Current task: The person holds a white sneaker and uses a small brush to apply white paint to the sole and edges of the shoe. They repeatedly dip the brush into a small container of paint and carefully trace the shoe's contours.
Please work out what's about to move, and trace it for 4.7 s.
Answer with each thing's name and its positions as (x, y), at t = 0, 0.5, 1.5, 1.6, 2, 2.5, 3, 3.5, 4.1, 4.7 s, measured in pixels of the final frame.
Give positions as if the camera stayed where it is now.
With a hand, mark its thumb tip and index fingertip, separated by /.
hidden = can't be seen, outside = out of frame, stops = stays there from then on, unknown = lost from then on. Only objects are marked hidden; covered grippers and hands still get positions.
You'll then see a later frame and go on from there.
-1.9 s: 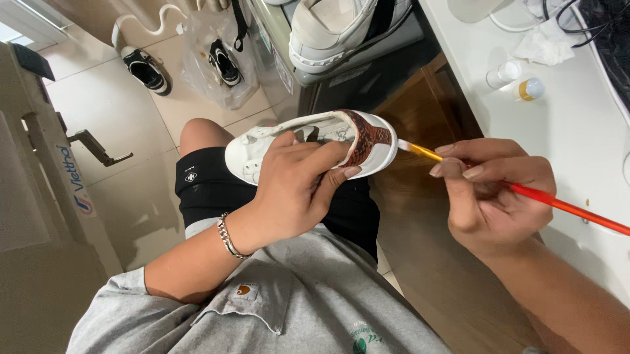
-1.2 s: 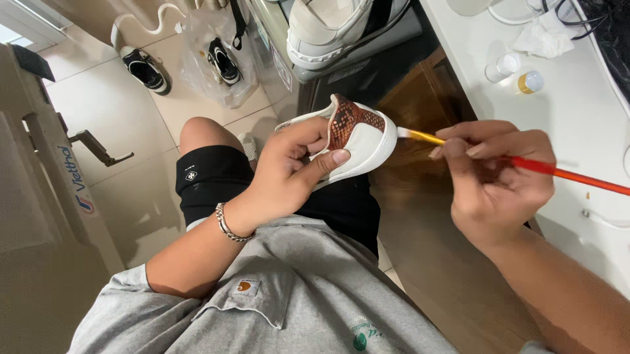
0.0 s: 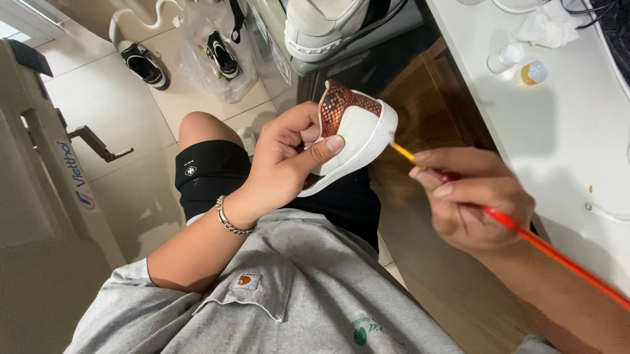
white sneaker with red snakeskin heel: (351, 132) (352, 133) (356, 134) (356, 134) (357, 137) (357, 140) (330, 129) (327, 138) (334, 144) (340, 140)
red paintbrush with gold ferrule: (505, 220) (513, 199) (519, 185) (521, 178) (519, 183) (519, 184) outside outside (592, 94) (483, 189)
left hand: (342, 140)/(334, 139) (342, 142)/(333, 143) (345, 145)/(331, 149) (344, 145)/(330, 148) (345, 148)/(333, 149) (344, 150)/(332, 152) (326, 140)/(331, 120) (319, 121)/(328, 127) (329, 135)/(335, 133) (340, 139)/(346, 141)
right hand: (426, 181)/(435, 194) (444, 163)/(477, 180) (447, 151)/(474, 168) (457, 144)/(487, 165) (454, 146)/(482, 167) (446, 150)/(476, 171) (625, 36)/outside (601, 33)/(621, 50) (584, 78)/(581, 97) (421, 169)/(446, 177)

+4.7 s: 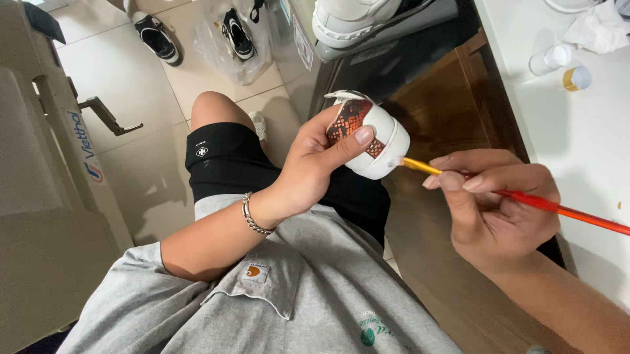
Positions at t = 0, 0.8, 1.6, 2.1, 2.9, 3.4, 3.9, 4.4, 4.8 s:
white sneaker with red snakeskin heel: (368, 133) (366, 136) (367, 137) (366, 138) (353, 131) (340, 126) (336, 122) stops
red paintbrush with gold ferrule: (519, 198) (512, 234) (507, 237) (494, 254) (490, 252) (492, 238) (486, 241) (495, 236) (494, 242)
left hand: (368, 132)/(373, 134) (365, 136)/(370, 138) (363, 131)/(371, 132) (366, 139)/(371, 142) (372, 146)/(364, 156) (371, 150)/(358, 160) (371, 152)/(355, 164) (370, 152)/(344, 168) (371, 153)/(343, 169)
right hand: (451, 171)/(479, 181) (439, 196)/(454, 206) (436, 202)/(456, 214) (426, 232)/(426, 234) (429, 235)/(440, 231) (437, 203)/(451, 217) (425, 211)/(437, 220) (431, 201)/(447, 208) (422, 207)/(444, 214)

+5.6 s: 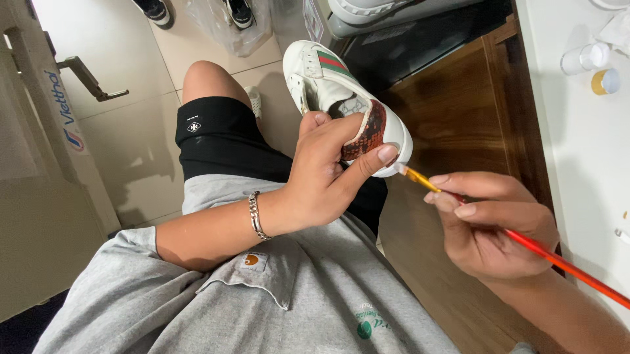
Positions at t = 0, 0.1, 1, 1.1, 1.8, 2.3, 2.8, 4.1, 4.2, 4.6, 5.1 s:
white sneaker with red snakeskin heel: (349, 103) (351, 103) (357, 115) (351, 116) (363, 136) (368, 137) (357, 122) (349, 118) stops
red paintbrush with gold ferrule: (516, 237) (517, 225) outside outside outside outside (515, 213) (510, 214) stops
left hand: (391, 147)/(363, 163) (390, 149)/(362, 162) (370, 136)/(368, 134) (351, 125)/(354, 117) (358, 123)/(359, 133) (374, 143)/(363, 149) (378, 148)/(364, 172) (376, 162)/(345, 175) (376, 162)/(340, 174) stops
right hand: (442, 200)/(465, 210) (453, 191)/(479, 203) outside outside outside outside (457, 192)/(490, 206) (453, 188)/(485, 204) (452, 192)/(486, 210) (445, 198)/(479, 210) (444, 190)/(478, 207)

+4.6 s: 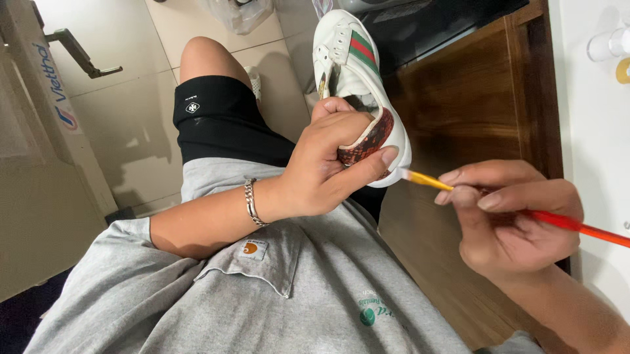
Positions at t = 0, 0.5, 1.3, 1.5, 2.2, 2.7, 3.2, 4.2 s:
white sneaker with red snakeskin heel: (362, 97) (362, 96) (374, 105) (376, 111) (375, 116) (376, 113) (374, 113) (337, 105)
red paintbrush with gold ferrule: (530, 213) (531, 210) (543, 184) (537, 207) (540, 208) (559, 198) (522, 254) outside
left hand: (391, 151)/(350, 161) (391, 153)/(351, 160) (390, 156)/(353, 167) (387, 148)/(363, 165) (377, 132)/(362, 145) (375, 132)/(347, 148) (379, 124)/(363, 141) (328, 94)/(333, 76)
right hand: (463, 188)/(500, 203) (461, 180)/(498, 200) (490, 165)/(524, 180) (469, 186)/(506, 198) (471, 183)/(507, 200) (490, 175)/(521, 190) (445, 219)/(461, 230) outside

